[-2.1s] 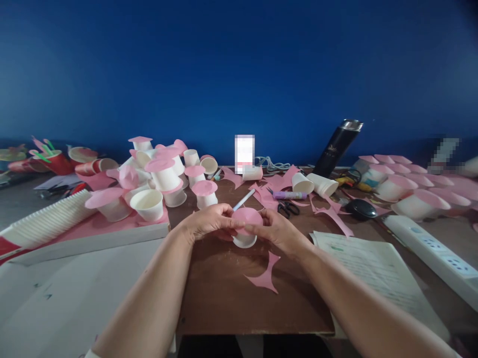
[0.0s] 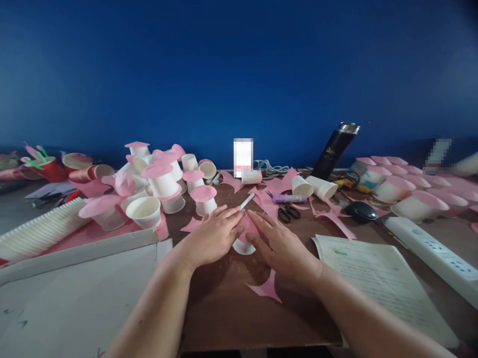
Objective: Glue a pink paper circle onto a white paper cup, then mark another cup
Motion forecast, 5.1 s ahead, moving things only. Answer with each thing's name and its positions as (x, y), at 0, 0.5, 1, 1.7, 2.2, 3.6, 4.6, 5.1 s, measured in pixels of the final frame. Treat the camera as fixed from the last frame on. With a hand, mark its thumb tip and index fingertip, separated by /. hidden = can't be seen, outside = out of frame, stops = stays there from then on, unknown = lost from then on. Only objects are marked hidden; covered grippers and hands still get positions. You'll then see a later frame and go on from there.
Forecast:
left hand: (245, 227)/(248, 212) (247, 228)/(248, 209) (241, 214)/(243, 211) (242, 215)/(241, 218) (246, 215)/(242, 223) (250, 234)/(245, 215) (249, 224)/(248, 225) (248, 222)/(248, 224)
right hand: (250, 234)/(246, 212) (251, 232)/(252, 204) (259, 216)/(255, 212) (256, 217)/(256, 210) (258, 212)/(254, 210) (253, 238)/(249, 210) (261, 219)/(251, 217) (258, 218)/(250, 219)

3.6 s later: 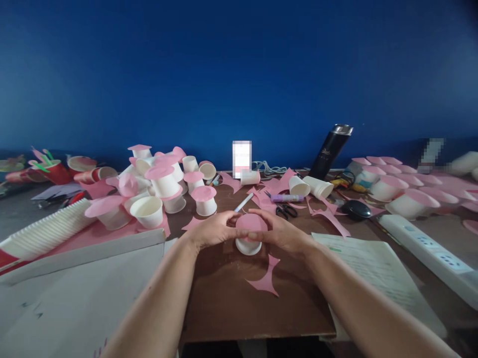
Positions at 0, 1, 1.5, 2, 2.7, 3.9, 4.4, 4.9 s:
pink paper circle: (251, 225) (251, 225) (252, 227) (252, 227) (253, 227) (249, 213) (250, 210) (254, 206)
white paper cup: (249, 245) (249, 244) (250, 245) (250, 245) (250, 245) (249, 222) (249, 220) hidden
left hand: (248, 231)/(244, 213) (247, 221)/(247, 223) (246, 220)/(247, 223) (247, 216)/(246, 225) (245, 226)/(248, 212) (237, 220)/(248, 199) (237, 222)/(244, 199) (252, 217)/(254, 198)
right hand: (250, 234)/(247, 209) (258, 217)/(249, 215) (256, 216)/(248, 217) (256, 213)/(249, 222) (262, 208)/(253, 218) (265, 208)/(256, 202) (257, 217)/(250, 203) (261, 211)/(253, 204)

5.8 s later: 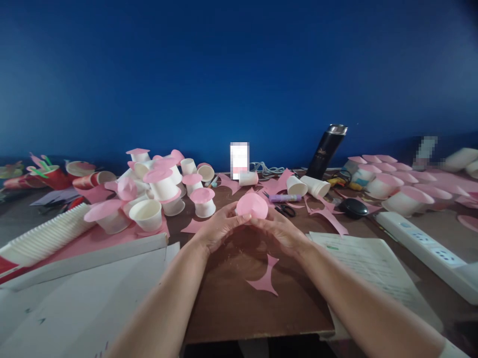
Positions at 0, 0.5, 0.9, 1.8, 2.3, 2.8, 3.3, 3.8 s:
pink paper circle: (252, 207) (252, 207) (252, 207) (251, 209) (253, 210) (254, 209) (254, 212) (255, 217)
right hand: (253, 218)/(248, 208) (252, 219)/(247, 209) (252, 219)/(248, 208) (259, 207)/(253, 207) stops

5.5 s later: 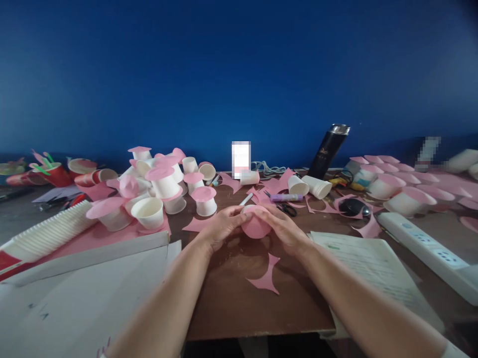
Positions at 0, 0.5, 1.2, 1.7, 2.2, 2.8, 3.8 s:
pink paper circle: (256, 223) (256, 223) (255, 222) (253, 219) (252, 216) (251, 214) (252, 208)
left hand: (253, 212)/(255, 207) (254, 212)/(256, 208) (250, 209)/(254, 208) (247, 208)/(252, 210) stops

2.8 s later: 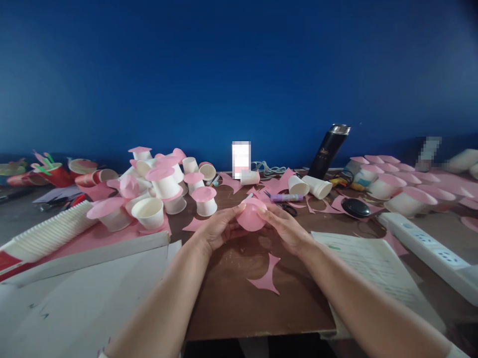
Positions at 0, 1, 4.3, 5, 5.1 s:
pink paper circle: (252, 214) (252, 208) (258, 192) (263, 194) (263, 194)
white paper cup: hidden (251, 224) (258, 207) (262, 210) (262, 210)
left hand: (244, 206)/(249, 208) (244, 207)/(249, 208) (258, 198)/(258, 199) (261, 200)/(263, 201) (260, 200)/(263, 201)
right hand: (260, 209)/(250, 206) (259, 212)/(252, 204) (262, 198)/(255, 198) (267, 201)/(260, 199) (267, 200)/(260, 199)

